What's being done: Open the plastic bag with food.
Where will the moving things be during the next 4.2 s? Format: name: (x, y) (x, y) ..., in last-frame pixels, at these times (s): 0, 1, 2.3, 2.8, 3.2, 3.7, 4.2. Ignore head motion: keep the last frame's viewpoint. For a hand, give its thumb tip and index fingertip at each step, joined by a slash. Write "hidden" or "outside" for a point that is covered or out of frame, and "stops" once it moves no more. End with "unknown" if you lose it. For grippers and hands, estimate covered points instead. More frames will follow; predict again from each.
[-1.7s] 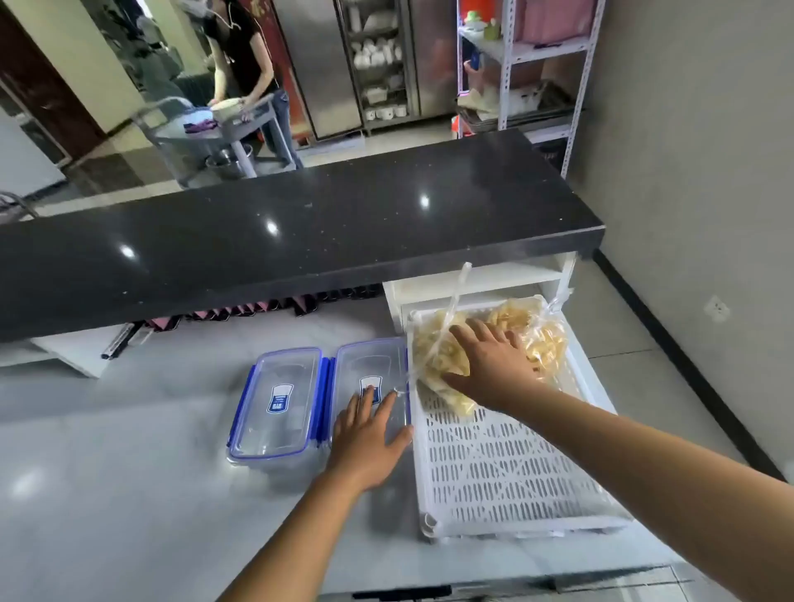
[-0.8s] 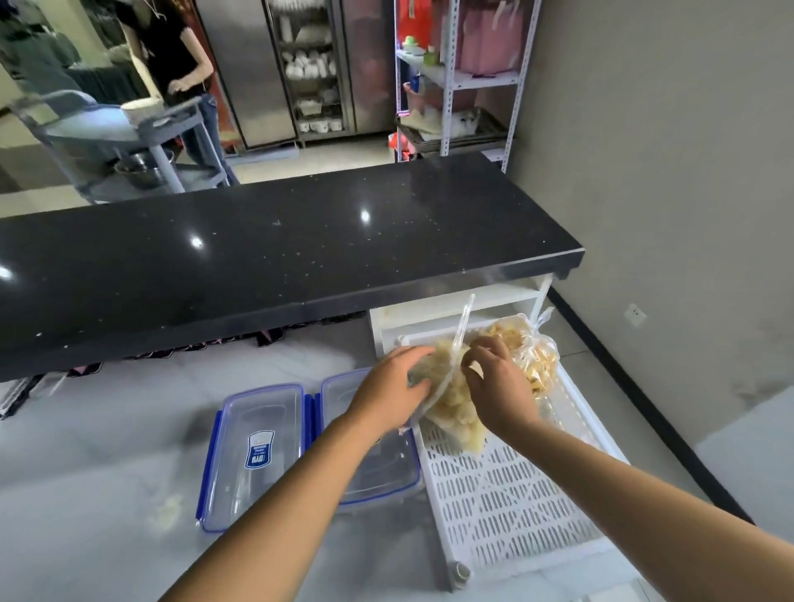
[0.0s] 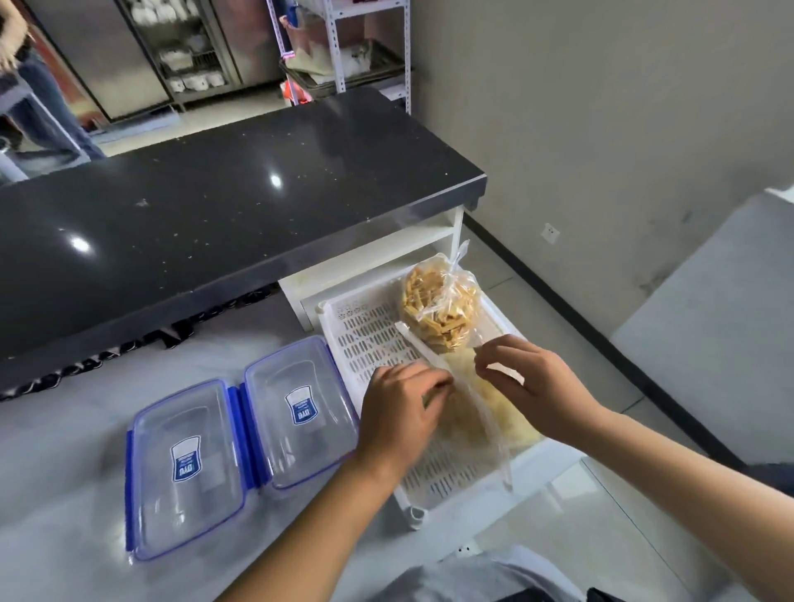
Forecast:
clear plastic bag of white food pieces: (481, 410) (485, 419) (471, 426) (473, 396) (465, 403) (478, 395) (459, 405)
left hand: (449, 388)/(453, 381) (467, 389)/(472, 381) (465, 399)/(462, 385) (443, 367)/(448, 357) (440, 396)/(432, 375) (462, 344)/(460, 336) (411, 389)/(410, 384)
right hand: (482, 373)/(478, 370) (478, 392)/(474, 390) (475, 408)/(474, 399) (485, 351)/(490, 351) (502, 374)/(496, 367) (480, 342)/(474, 345) (516, 362)/(513, 368)

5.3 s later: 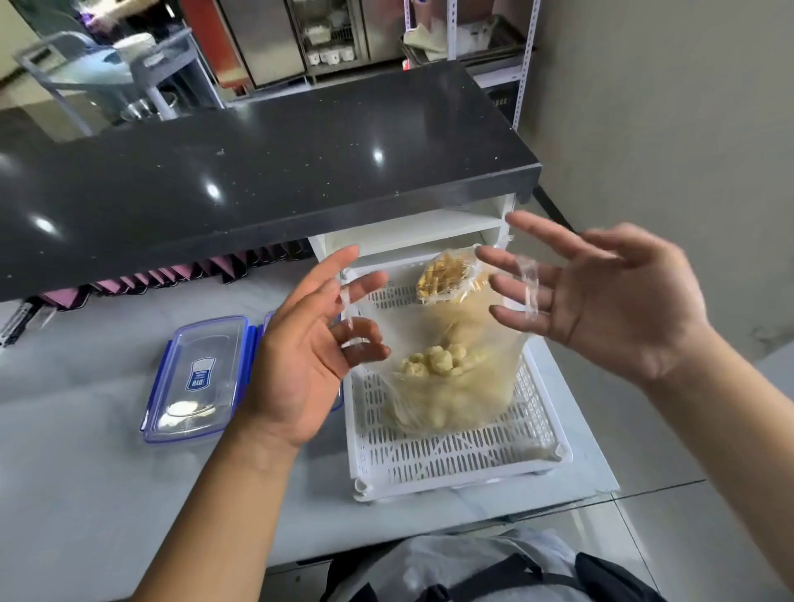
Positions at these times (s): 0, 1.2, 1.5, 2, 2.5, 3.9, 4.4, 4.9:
clear plastic bag of white food pieces: (447, 379) (468, 408) (465, 384) stops
clear plastic bag of yellow sticks: (452, 283) (452, 283) (452, 283) (461, 295) (460, 314) (454, 308) (434, 299) (429, 289)
left hand: (342, 286)/(365, 250) (305, 306)/(357, 300) (357, 279)/(366, 269) (444, 298)/(456, 256) (462, 266)/(473, 264) (443, 242)/(449, 240) (392, 265)/(396, 257) (354, 215)/(368, 210)
right hand: (565, 239)/(500, 225) (614, 277)/(552, 295) (533, 279)/(514, 277) (468, 312)/(482, 275) (486, 295)/(479, 290) (466, 253)/(466, 255) (462, 250)/(465, 257) (485, 190)/(476, 181)

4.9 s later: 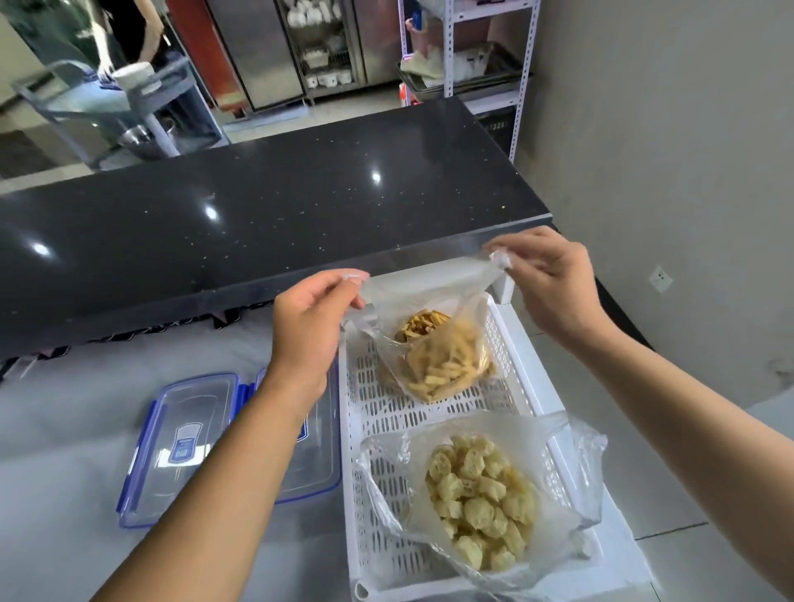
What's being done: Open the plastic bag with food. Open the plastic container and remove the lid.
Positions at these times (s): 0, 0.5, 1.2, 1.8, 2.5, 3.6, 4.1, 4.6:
clear container with blue latches: (184, 449) (184, 449) (184, 449) (184, 449) (184, 449) (184, 449) (134, 543) (141, 553)
clear lid with blue rim: (186, 443) (186, 443) (186, 443) (186, 443) (186, 443) (186, 443) (133, 534) (136, 545)
left hand: (352, 281)/(367, 277) (338, 266)/(354, 234) (328, 237)/(360, 227) (371, 361)/(348, 297) (233, 554)/(184, 480) outside/(30, 586) outside/(17, 573) outside/(42, 570)
right hand: (495, 252)/(485, 244) (493, 238)/(474, 235) (541, 178)/(488, 209) (457, 279)/(443, 248) outside/(229, 494) outside/(103, 598) (130, 588)/(146, 552) outside/(157, 575)

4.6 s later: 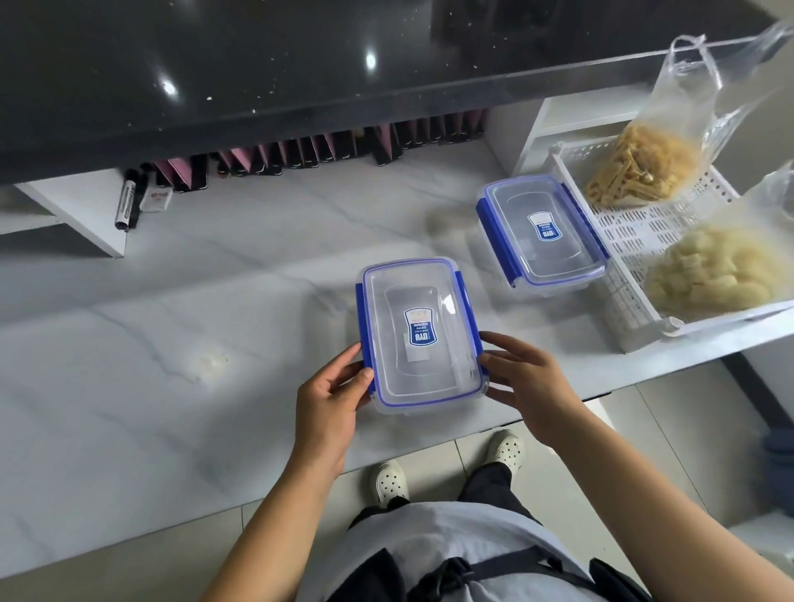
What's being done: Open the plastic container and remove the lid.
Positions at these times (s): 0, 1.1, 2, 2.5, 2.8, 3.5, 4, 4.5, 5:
clear container with blue latches: (421, 338) (388, 305) (388, 305) (388, 305) (388, 305) (388, 305) (384, 309) (390, 303) (336, 283)
clear lid with blue rim: (421, 329) (421, 329) (401, 317) (323, 288) (162, 333) (135, 353) stops
clear container with blue latches: (542, 236) (542, 236) (542, 236) (542, 236) (542, 236) (542, 236) (542, 236) (544, 233) (525, 272)
clear lid with blue rim: (545, 227) (545, 227) (545, 227) (545, 227) (545, 227) (545, 227) (545, 227) (545, 225) (528, 262)
left hand: (369, 372)/(362, 342) (339, 380)/(336, 348) (413, 395)/(364, 319) (335, 374)/(284, 297) (170, 423)/(118, 350) (137, 413)/(100, 343) (374, 364)/(356, 294) (463, 331)/(435, 286) (407, 319)/(382, 273)
right hand: (482, 360)/(476, 337) (502, 359)/(495, 334) (431, 393)/(437, 315) (368, 356)/(363, 283) (206, 405)/(193, 327) (169, 416)/(163, 353) (488, 308)/(503, 271) (518, 262)/(516, 223) (478, 322)/(497, 261)

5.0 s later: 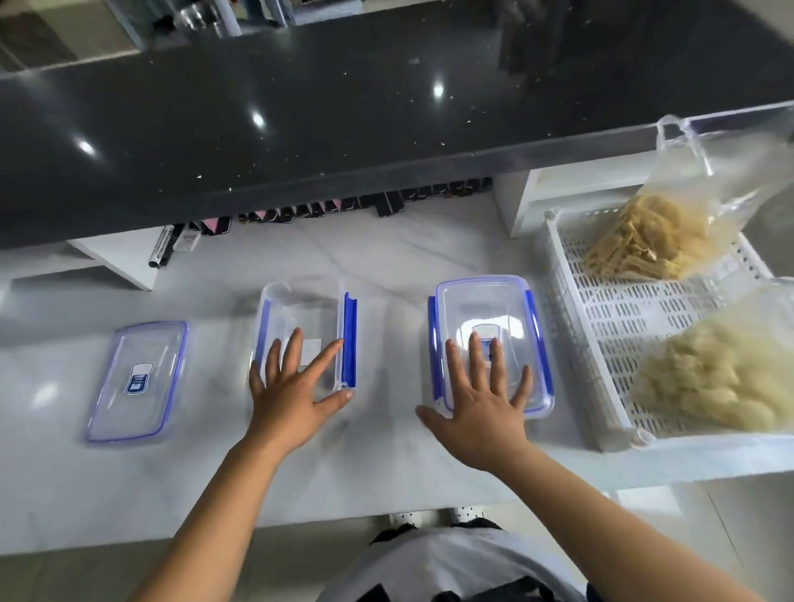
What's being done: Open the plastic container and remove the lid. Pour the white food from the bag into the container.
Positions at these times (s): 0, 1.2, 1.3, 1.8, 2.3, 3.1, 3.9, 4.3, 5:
clear container with blue latches: (486, 350) (469, 381) (471, 360) stops
clear lid with blue rim: (486, 341) (469, 375) (469, 375) (474, 352) (358, 308) (127, 380) (143, 376) stops
left hand: (353, 386)/(338, 337) (395, 420)/(405, 403) (399, 412)/(394, 396) (465, 431)/(438, 352) (356, 395)/(317, 317) (101, 454)/(98, 393) (221, 471)/(225, 391) (386, 539)/(406, 463) (689, 389)/(739, 300)
right hand: (417, 401)/(452, 337) (547, 418)/(530, 403) (539, 410)/(533, 394) (489, 437)/(513, 356) (382, 395)/(393, 313) (132, 440)/(145, 385) (233, 523)/(298, 473) outside/(559, 576) outside

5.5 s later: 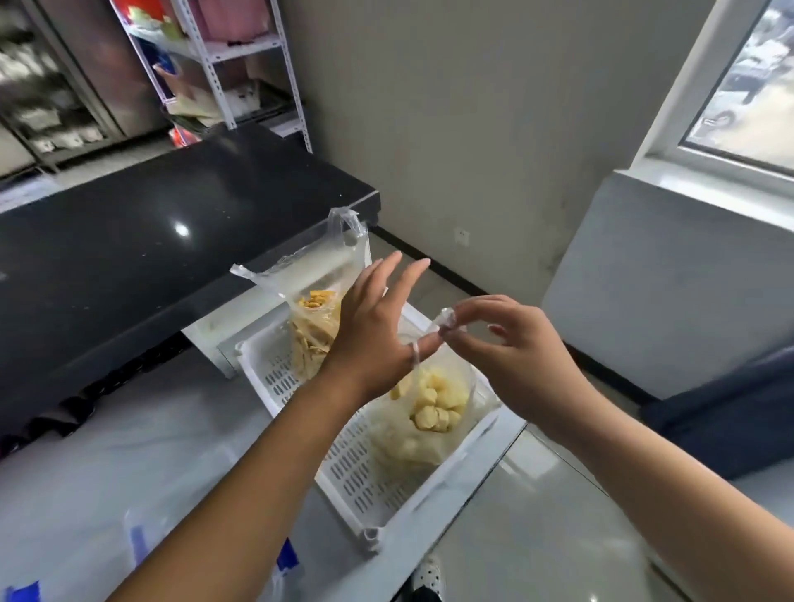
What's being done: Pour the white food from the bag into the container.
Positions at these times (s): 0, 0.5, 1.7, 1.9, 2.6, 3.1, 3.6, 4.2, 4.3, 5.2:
clear plastic bag of white food pieces: (424, 410) (417, 413) (337, 453) (325, 460) (345, 457) (344, 453) (344, 450) (341, 448) (344, 441) (332, 454)
left hand: (441, 327)/(424, 258) (446, 287)/(431, 255) (33, 447)/outside (27, 480)/outside (127, 523)/(83, 494) (148, 519)/(112, 486) (160, 524)/(122, 496) (159, 526)/(115, 498) (158, 524)/(114, 494) (155, 520)/(112, 487)
right hand: (443, 330)/(439, 329) (505, 402)/(496, 380) (365, 409)/(332, 426) (342, 441)/(314, 450) (325, 456)/(332, 443) (313, 457)/(328, 440) (326, 450)/(327, 434) (322, 437)/(329, 425) (325, 434)/(330, 422) (341, 427)/(337, 411)

